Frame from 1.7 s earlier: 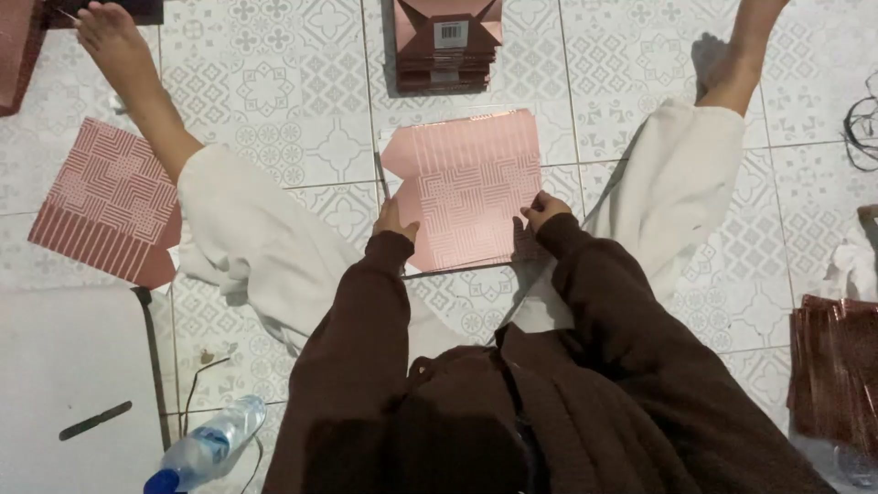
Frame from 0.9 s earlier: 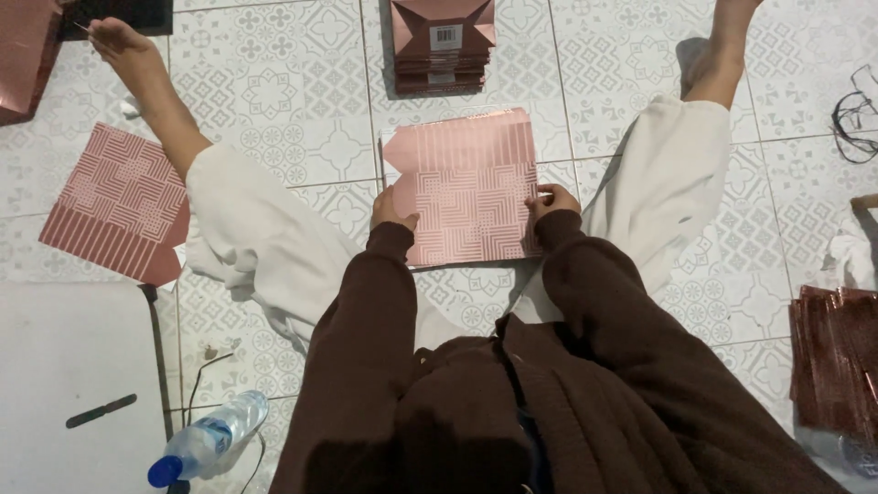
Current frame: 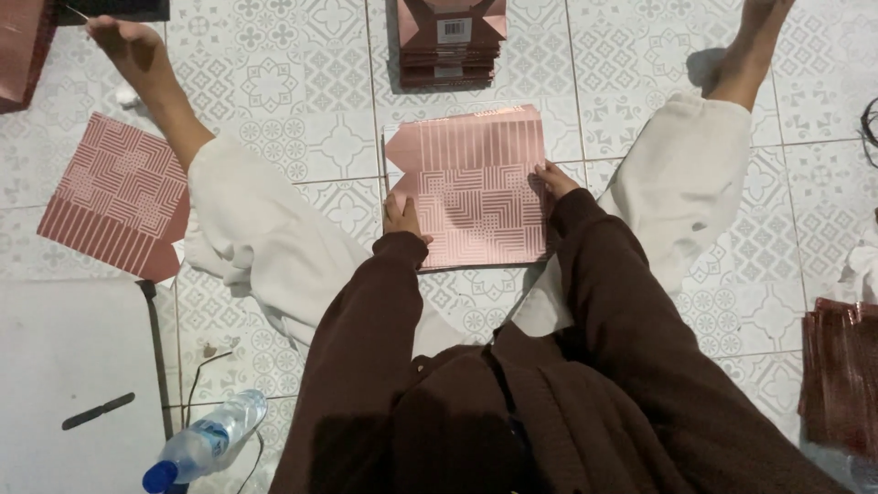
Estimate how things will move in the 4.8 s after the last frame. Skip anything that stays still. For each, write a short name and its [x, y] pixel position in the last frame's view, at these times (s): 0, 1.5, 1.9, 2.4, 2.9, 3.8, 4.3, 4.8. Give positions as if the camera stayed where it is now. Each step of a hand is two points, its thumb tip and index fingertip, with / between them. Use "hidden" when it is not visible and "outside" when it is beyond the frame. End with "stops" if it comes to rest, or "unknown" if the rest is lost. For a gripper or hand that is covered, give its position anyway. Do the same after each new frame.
pink patterned flat paper bag: [469, 195] [492, 223] [463, 181] [469, 197] [464, 195] [478, 202] [484, 205] [488, 207]
left hand: [432, 239]/[408, 199] [404, 189]/[377, 164] [378, 194]/[356, 164] [387, 195]/[374, 167] [377, 191]/[369, 177] [483, 192]/[484, 179] [489, 185]/[485, 186] [495, 188]/[492, 188]
right hand: [530, 163]/[535, 159] [562, 149]/[530, 161] [568, 161]/[542, 168] [553, 203]/[566, 174] [552, 187]/[553, 177] [560, 173]/[554, 180] [557, 181]/[555, 180] [524, 185]/[528, 187]

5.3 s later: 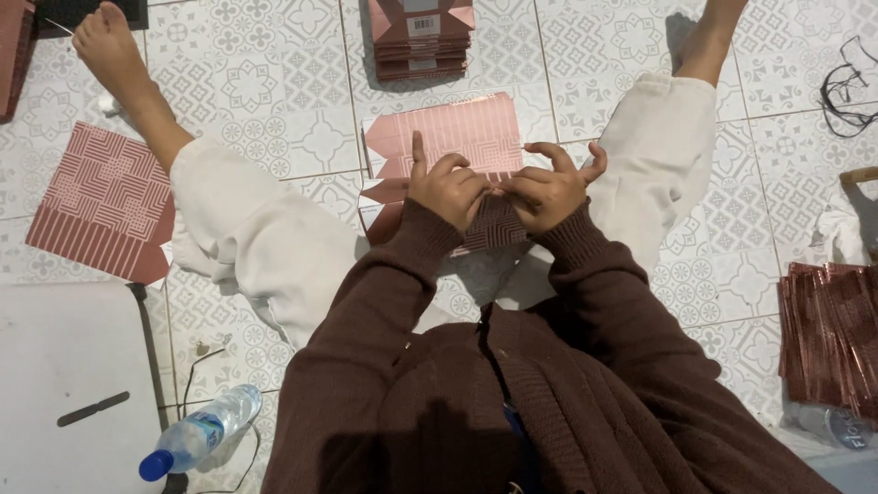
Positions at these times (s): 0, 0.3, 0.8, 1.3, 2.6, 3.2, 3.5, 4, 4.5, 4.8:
pink patterned flat paper bag: [477, 214] [467, 220] [465, 243] [469, 220] [458, 178] [448, 183] [461, 181] [455, 177] [454, 176] [447, 177]
left hand: [491, 183]/[485, 185] [465, 192]/[454, 189] [415, 203]/[400, 197] [383, 169]/[386, 166] [420, 159]/[401, 131] [433, 157]/[396, 133] [418, 169]/[401, 133] [430, 149]/[402, 131] stops
right hand: [506, 178]/[503, 186] [515, 182]/[511, 189] [514, 189]/[523, 188] [531, 146]/[534, 147] [393, 147]/[405, 110] [464, 115]/[495, 81] [408, 151]/[420, 116] [480, 116]/[513, 87] [493, 122]/[523, 93] [469, 134]/[492, 102]

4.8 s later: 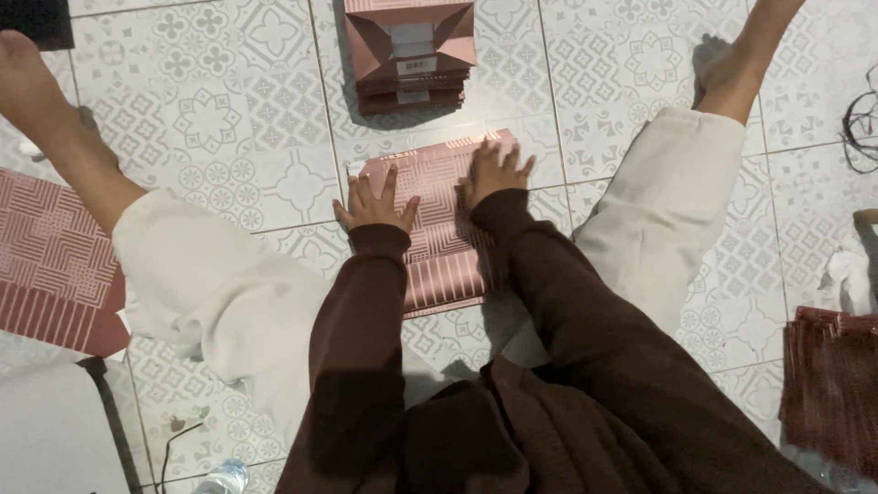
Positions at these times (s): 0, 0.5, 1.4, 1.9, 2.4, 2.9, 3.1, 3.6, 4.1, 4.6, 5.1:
left hand: [417, 197]/[392, 170] [418, 196]/[394, 168] [438, 247]/[412, 220] [433, 187]/[408, 159] stops
right hand: [463, 178]/[487, 141] [438, 243]/[448, 206] [439, 241]/[446, 203] [443, 183]/[454, 150] [441, 165]/[453, 140] [480, 207]/[493, 171] [479, 229]/[485, 191] [446, 271]/[435, 258] [430, 307]/[412, 265] [427, 336]/[402, 293] [384, 310]/[376, 282]

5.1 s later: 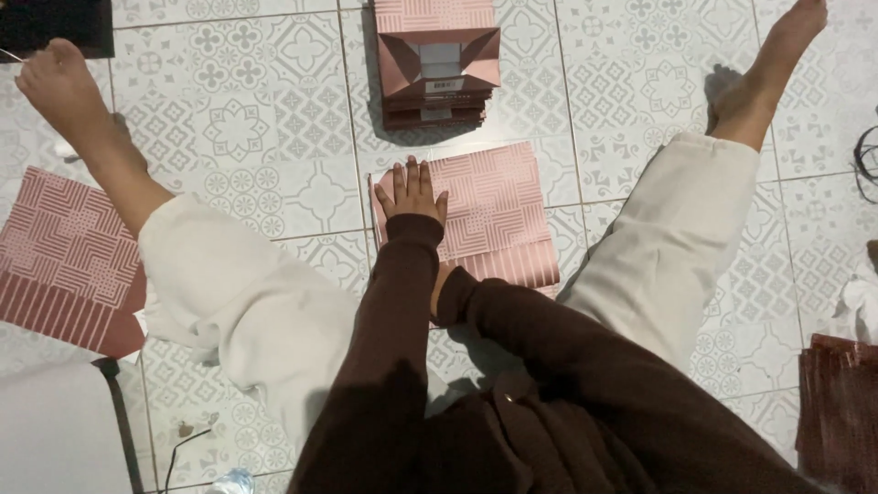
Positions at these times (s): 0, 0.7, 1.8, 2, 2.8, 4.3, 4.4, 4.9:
left hand: [445, 192]/[423, 165] [447, 192]/[425, 166] [420, 212]/[419, 186] [429, 287]/[405, 240] [415, 304]/[398, 235] [409, 298]/[397, 231] stops
right hand: [398, 316]/[390, 288] [392, 307]/[386, 284] [423, 314]/[444, 251] [424, 301]/[444, 250] [429, 296]/[441, 246] [525, 270]/[522, 222] [531, 270]/[521, 223] [545, 261]/[534, 198]

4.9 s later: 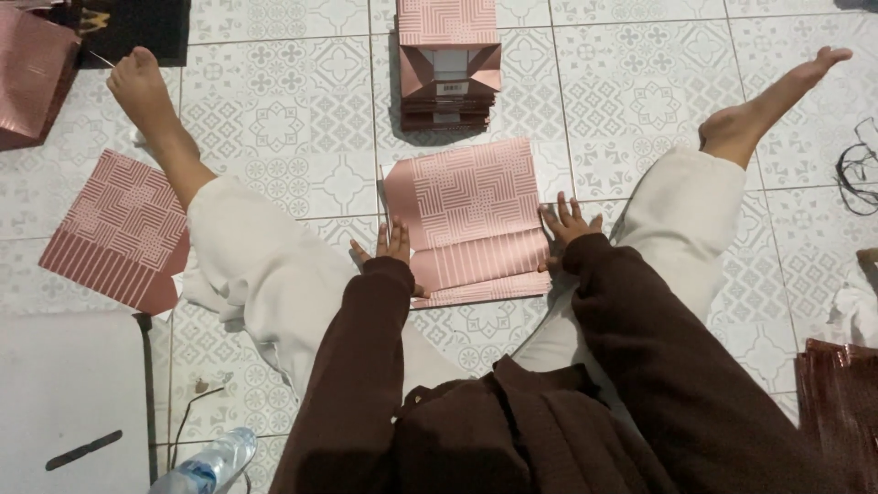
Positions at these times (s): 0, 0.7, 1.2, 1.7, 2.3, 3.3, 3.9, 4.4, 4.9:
pink patterned flat paper bag: [465, 214] [465, 217] [467, 216] [463, 218] [474, 216] [465, 236] [469, 236] [471, 244] [469, 237]
left hand: [418, 291]/[404, 227] [409, 286]/[404, 220] [413, 286]/[404, 222] [418, 254]/[410, 223] [457, 171]/[449, 146] [419, 250]/[420, 228] [419, 222]/[413, 219] [426, 229]/[416, 219] [467, 177]/[465, 147]
right hand: [546, 266]/[536, 206] [530, 282]/[527, 227] [535, 276]/[534, 218] [543, 263]/[535, 216] [490, 269]/[489, 279] [506, 244]/[521, 230] [521, 245]/[516, 241] [517, 236]/[528, 222] [507, 218]/[506, 204]

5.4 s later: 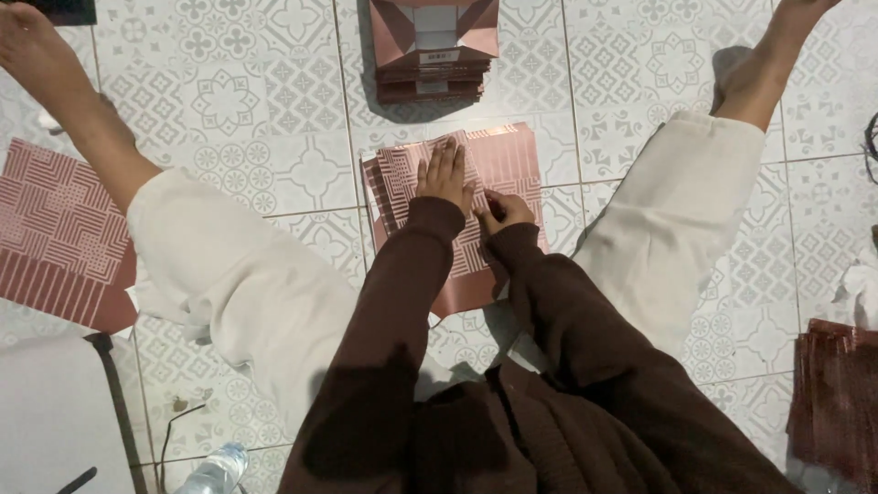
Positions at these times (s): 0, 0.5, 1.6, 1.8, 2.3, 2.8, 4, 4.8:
pink patterned flat paper bag: [453, 228] [455, 228] [455, 224] [457, 222] [460, 224] [440, 227] [437, 237] [437, 236]
left hand: [472, 182]/[460, 147] [472, 183]/[458, 148] [465, 167]/[458, 141] [466, 167]/[458, 141] [465, 168]/[458, 139] [404, 179]/[378, 189] [414, 246]/[408, 248] [417, 252]/[409, 250]
right hand: [478, 209]/[485, 191] [475, 209]/[480, 190] [455, 258]/[469, 212] [466, 314]/[477, 251] [485, 324]/[482, 275] [485, 310]/[481, 277] [422, 236]/[408, 230] [382, 216]/[374, 188]

